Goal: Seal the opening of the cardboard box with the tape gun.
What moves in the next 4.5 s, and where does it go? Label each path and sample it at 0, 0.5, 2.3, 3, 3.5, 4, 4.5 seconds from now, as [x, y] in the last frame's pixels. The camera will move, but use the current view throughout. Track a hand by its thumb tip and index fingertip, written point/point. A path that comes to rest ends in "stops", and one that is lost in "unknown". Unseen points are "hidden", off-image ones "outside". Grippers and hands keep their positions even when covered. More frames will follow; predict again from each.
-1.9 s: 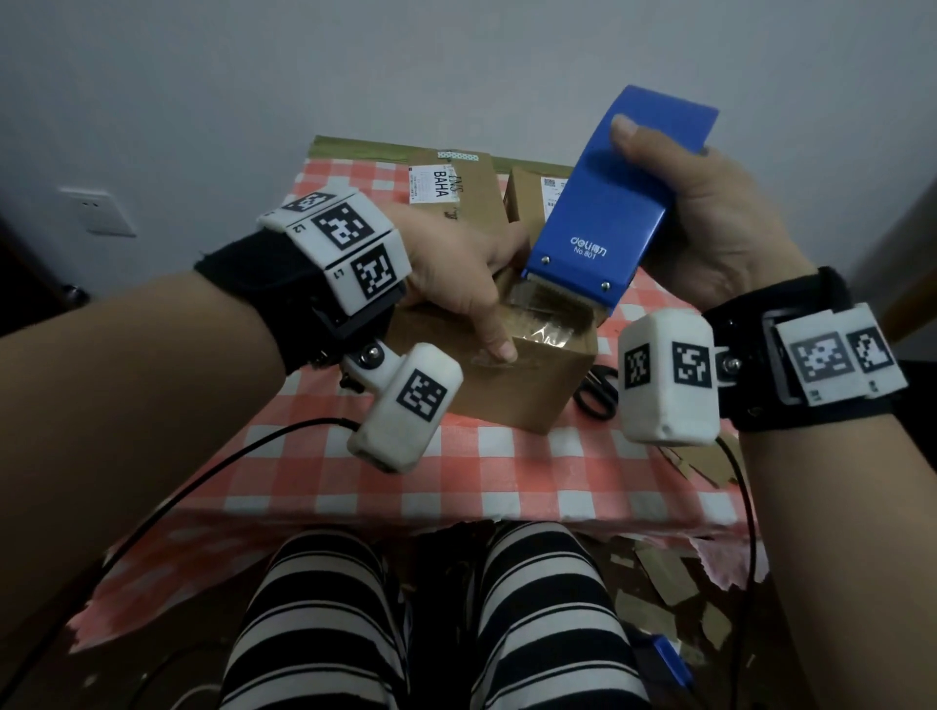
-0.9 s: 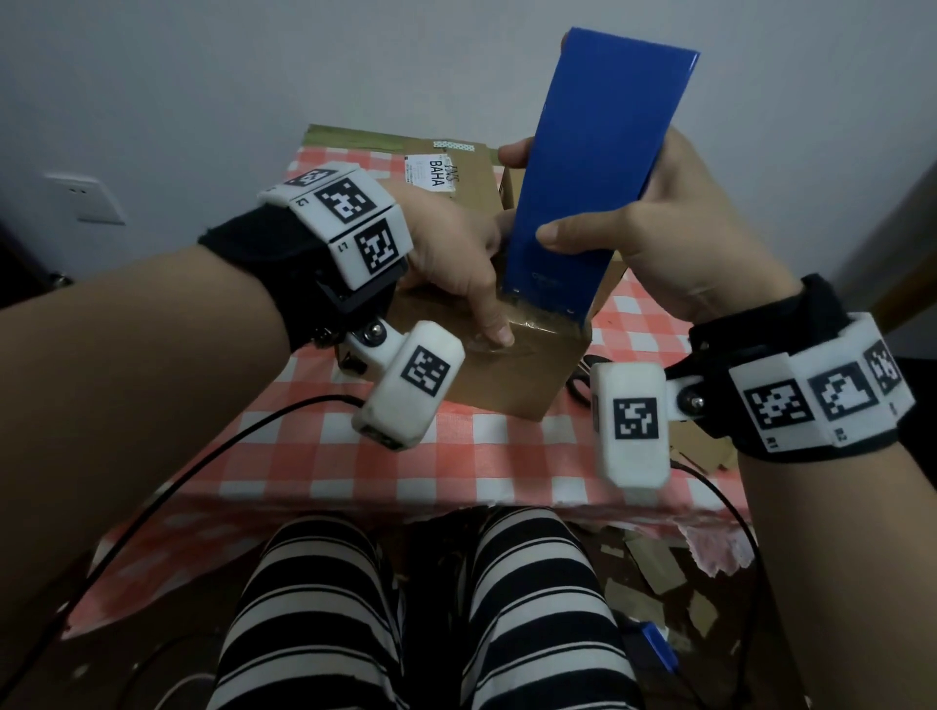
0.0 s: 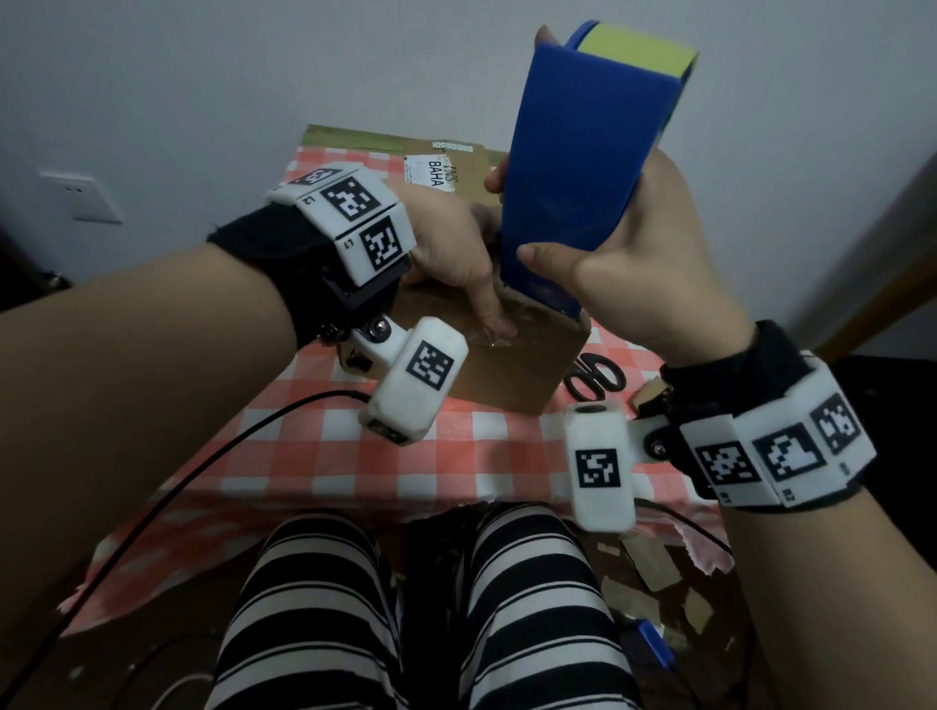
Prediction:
blue tape gun: [589, 164] [734, 89] [648, 288] [714, 265] stops
taped cardboard box: [498, 351] [496, 351] [481, 319] [487, 322] [482, 321] stops
left hand: [516, 353]/[528, 292] [533, 369]/[537, 296] [531, 334]/[516, 302] [546, 341]/[522, 290] [550, 320]/[516, 286] [526, 296]/[510, 277] [565, 295]/[519, 286]
right hand: [527, 237]/[514, 165] [657, 145]/[704, 52] [685, 267]/[684, 263] [544, 300]/[537, 274] [542, 304]/[551, 268] [548, 299]/[558, 264] [542, 266]/[532, 272]

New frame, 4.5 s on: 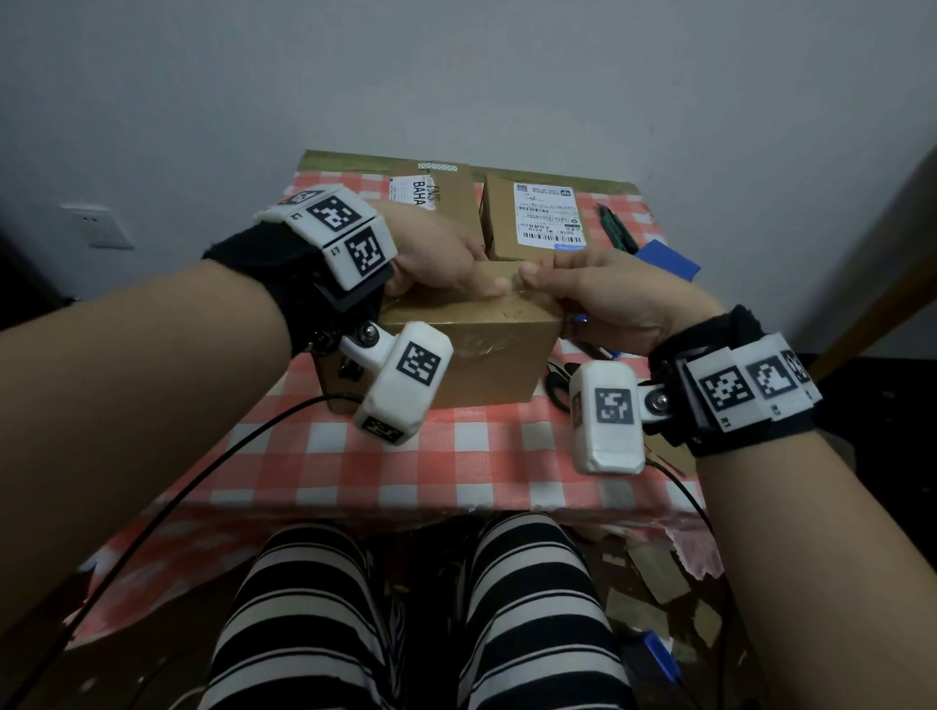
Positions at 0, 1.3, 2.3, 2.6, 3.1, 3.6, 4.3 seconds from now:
left hand: [534, 306]/[496, 298] [513, 301]/[483, 292] [494, 274]/[476, 276] [530, 327]/[490, 301] [541, 318]/[482, 306] [521, 324]/[503, 284] [502, 305]/[502, 294]
right hand: [514, 279]/[508, 285] [510, 295]/[540, 282] [493, 279]/[535, 299] [522, 288]/[542, 303] [563, 342]/[566, 354] [554, 398]/[551, 365] [566, 381]/[579, 369]

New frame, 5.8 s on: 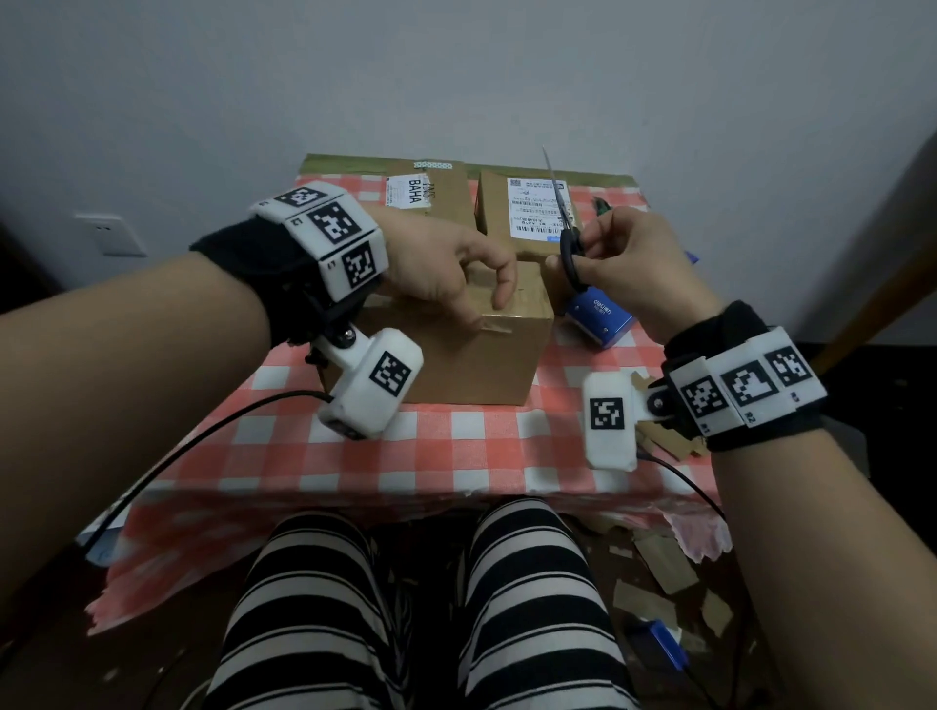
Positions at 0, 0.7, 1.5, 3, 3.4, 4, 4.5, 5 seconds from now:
taped cardboard box: [451, 337] [441, 337] [433, 328] [430, 318] stops
black-handled scissors: [568, 234] [585, 234] [589, 233] [527, 292] [519, 294] [515, 297] [496, 299] [502, 294]
left hand: [478, 341]/[506, 315] [488, 349]/[494, 294] [482, 323]/[474, 296] [468, 313]/[469, 299] [466, 310]/[467, 296] [471, 309]/[466, 296] [475, 310]/[468, 295] [470, 292]/[462, 290]
right hand: [546, 262]/[580, 243] [586, 266]/[601, 239] [549, 255]/[615, 244] [571, 259]/[562, 273] [579, 258]/[565, 281] [580, 264]/[563, 287] [564, 263]/[544, 291] [567, 259]/[552, 285]

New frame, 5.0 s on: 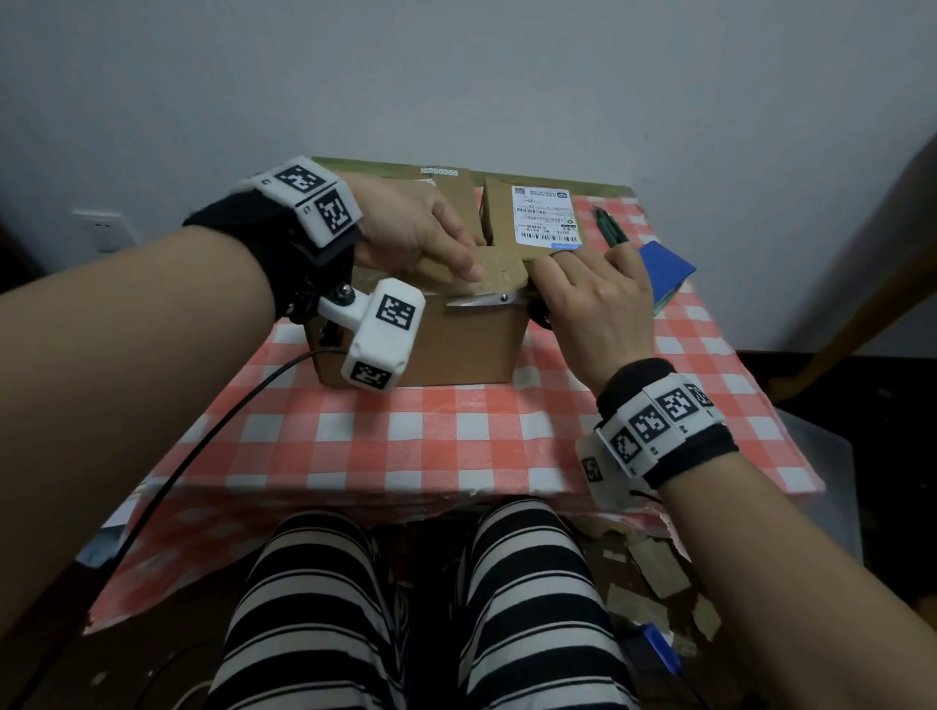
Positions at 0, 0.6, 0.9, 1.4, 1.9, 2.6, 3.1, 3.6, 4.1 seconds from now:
black-handled scissors: [512, 297] [577, 267] [566, 308] [557, 369] [563, 377] stops
left hand: [480, 295]/[472, 293] [478, 260]/[476, 263] [495, 291]/[489, 295] [507, 317]/[495, 320] [531, 311]/[500, 316] [464, 313]/[502, 268] [475, 320]/[496, 241] [483, 323]/[493, 244] [485, 351]/[494, 254]
right hand: [573, 265]/[558, 290] [568, 294]/[596, 283] [565, 330]/[583, 338] [553, 376]/[575, 371] [505, 273]/[523, 269] [523, 366]/[519, 355] [517, 267]/[524, 233] [481, 311]/[494, 265] [477, 327]/[496, 276]

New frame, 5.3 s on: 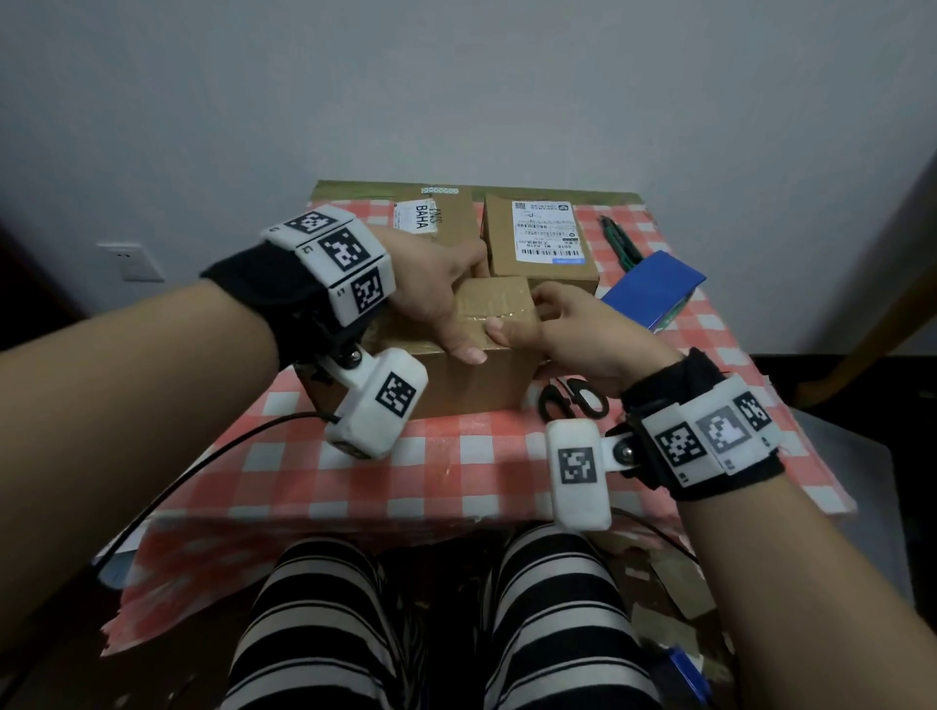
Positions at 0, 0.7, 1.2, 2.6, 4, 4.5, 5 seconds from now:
taped cardboard box: [436, 351] [435, 349] [432, 353] [451, 341] [479, 318] [500, 273] [481, 336]
left hand: [480, 366]/[481, 293] [460, 320]/[492, 289] [450, 339]/[491, 298] [457, 351]/[418, 315] [470, 340]/[435, 251] [500, 311]/[448, 173] [458, 351]/[470, 247]
right hand: [480, 324]/[500, 307] [472, 298]/[495, 324] [517, 290]/[501, 311] [524, 373]/[526, 295] [567, 361]/[589, 277] [578, 349]/[616, 222] [547, 378]/[580, 249]

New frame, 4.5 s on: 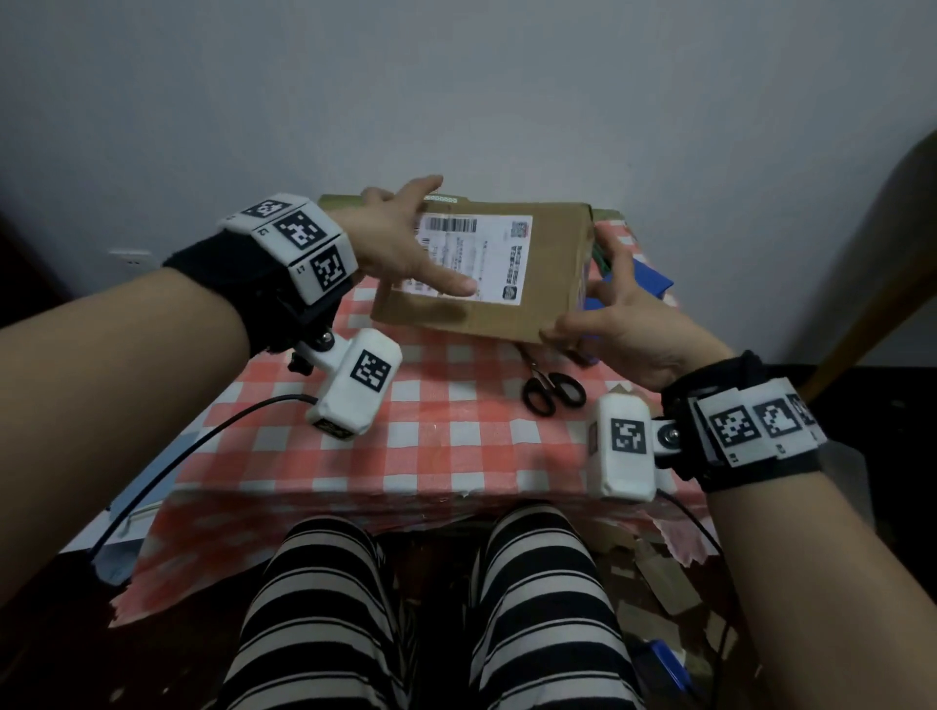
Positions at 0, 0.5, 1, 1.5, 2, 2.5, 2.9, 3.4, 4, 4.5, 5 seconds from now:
taped cardboard box: [486, 272] [469, 329] [465, 328] [457, 329] [456, 318] [462, 322] [451, 335] [456, 330] [469, 343] stops
left hand: [484, 301]/[441, 187] [449, 340]/[461, 252] [452, 364]/[484, 276] [471, 329]/[490, 260] [474, 288]/[475, 237] [514, 343]/[519, 249] [468, 327]/[522, 248] [497, 357]/[545, 276] [510, 374]/[556, 315] [500, 387]/[560, 303] [495, 394]/[554, 308]
right hand: [553, 339]/[588, 230] [527, 366]/[558, 254] [515, 353]/[521, 273] [520, 320]/[538, 247] [539, 339]/[529, 278] [554, 339]/[530, 286] [538, 357]/[524, 299] [539, 352]/[537, 322] [549, 387]/[551, 359] [540, 386]/[546, 360] [516, 384]/[535, 353]

